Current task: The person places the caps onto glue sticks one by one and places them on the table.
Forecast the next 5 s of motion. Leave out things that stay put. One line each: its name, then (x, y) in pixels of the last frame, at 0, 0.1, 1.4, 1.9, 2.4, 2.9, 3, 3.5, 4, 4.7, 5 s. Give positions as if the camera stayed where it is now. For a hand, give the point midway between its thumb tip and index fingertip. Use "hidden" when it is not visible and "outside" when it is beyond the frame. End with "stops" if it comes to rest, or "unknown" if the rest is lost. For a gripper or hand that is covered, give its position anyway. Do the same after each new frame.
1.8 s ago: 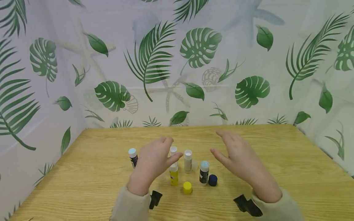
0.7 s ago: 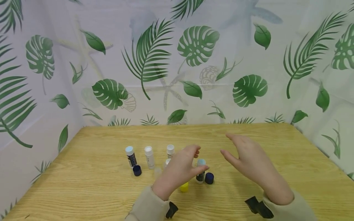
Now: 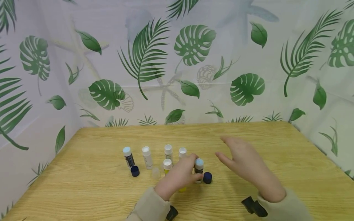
dark-labelled glue stick: (199, 171) (199, 171) (188, 149) (187, 145) (187, 146) (187, 146) (187, 146) (187, 147) stops
dark blue cap: (207, 177) (207, 177) (207, 177) (207, 177) (207, 178) (207, 177) (207, 177) (208, 178) (201, 156) (209, 144) (207, 144)
left hand: (205, 164) (205, 164) (196, 143) (195, 141) (195, 142) (194, 143) (194, 143) (195, 144) (196, 144) (197, 145) (198, 146)
right hand: (220, 143) (218, 144) (211, 165) (210, 167) (209, 172) (210, 172) (209, 172) (210, 173) (206, 153) (214, 141) (212, 142)

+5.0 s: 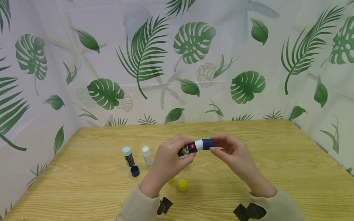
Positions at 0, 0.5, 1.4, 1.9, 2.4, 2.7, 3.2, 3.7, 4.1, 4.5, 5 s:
dark-labelled glue stick: (190, 149) (192, 151) (193, 152) (194, 152) (194, 150) (194, 151) (217, 146) (235, 142) (240, 144) (242, 147) (241, 149)
dark blue cap: (208, 144) (205, 147) (205, 148) (205, 148) (204, 141) (204, 142) (224, 134) (240, 132) (243, 134) (246, 137) (244, 139)
right hand: (213, 141) (211, 143) (211, 144) (211, 144) (208, 136) (207, 136) (223, 129) (238, 126) (242, 130) (243, 133) (242, 135)

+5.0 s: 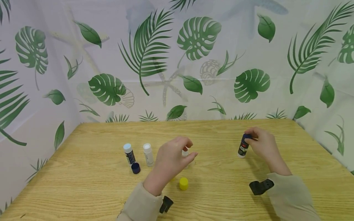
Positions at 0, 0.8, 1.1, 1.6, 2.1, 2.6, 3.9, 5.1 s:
white glue stick: (185, 154) (185, 154) (185, 154) (185, 154) (186, 156) (186, 155) (186, 150) (184, 136)
left hand: (199, 147) (197, 148) (196, 145) (194, 146) (192, 150) (191, 148) (192, 143) (189, 131)
right hand: (245, 134) (245, 134) (244, 132) (243, 132) (243, 132) (243, 131) (244, 131) (244, 126)

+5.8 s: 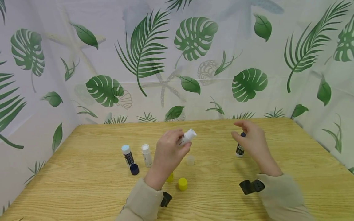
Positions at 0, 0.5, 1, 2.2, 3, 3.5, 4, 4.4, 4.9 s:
clear plastic cap: (190, 161) (190, 161) (190, 161) (191, 160) (193, 162) (195, 158) (201, 141) (201, 139) (199, 134)
right hand: (234, 126) (223, 126) (209, 126) (194, 155) (197, 159) (198, 155) (205, 139) (207, 133) (205, 131)

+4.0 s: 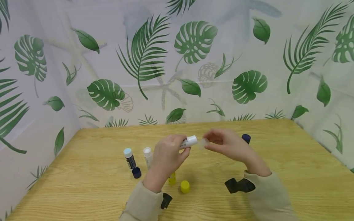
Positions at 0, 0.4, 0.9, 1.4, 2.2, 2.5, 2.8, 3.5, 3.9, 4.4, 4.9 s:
clear plastic cap: (202, 144) (203, 141) (201, 137) (200, 138) (197, 139) (197, 140) (197, 140) (196, 141) (196, 140) (197, 140) (198, 135)
right hand: (206, 141) (208, 136) (207, 133) unknown

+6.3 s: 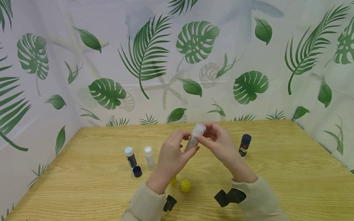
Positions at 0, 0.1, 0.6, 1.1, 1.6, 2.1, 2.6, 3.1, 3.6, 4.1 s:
white glue stick: (194, 140) (196, 139) (209, 138) (220, 140) (224, 143) (227, 148) stops
clear plastic cap: (200, 129) (202, 128) (214, 126) (223, 128) (226, 133) (229, 138) stops
right hand: (201, 130) (203, 129) (215, 127) (223, 127) (226, 131) (229, 136) (229, 137) (229, 137) (229, 136) (229, 132)

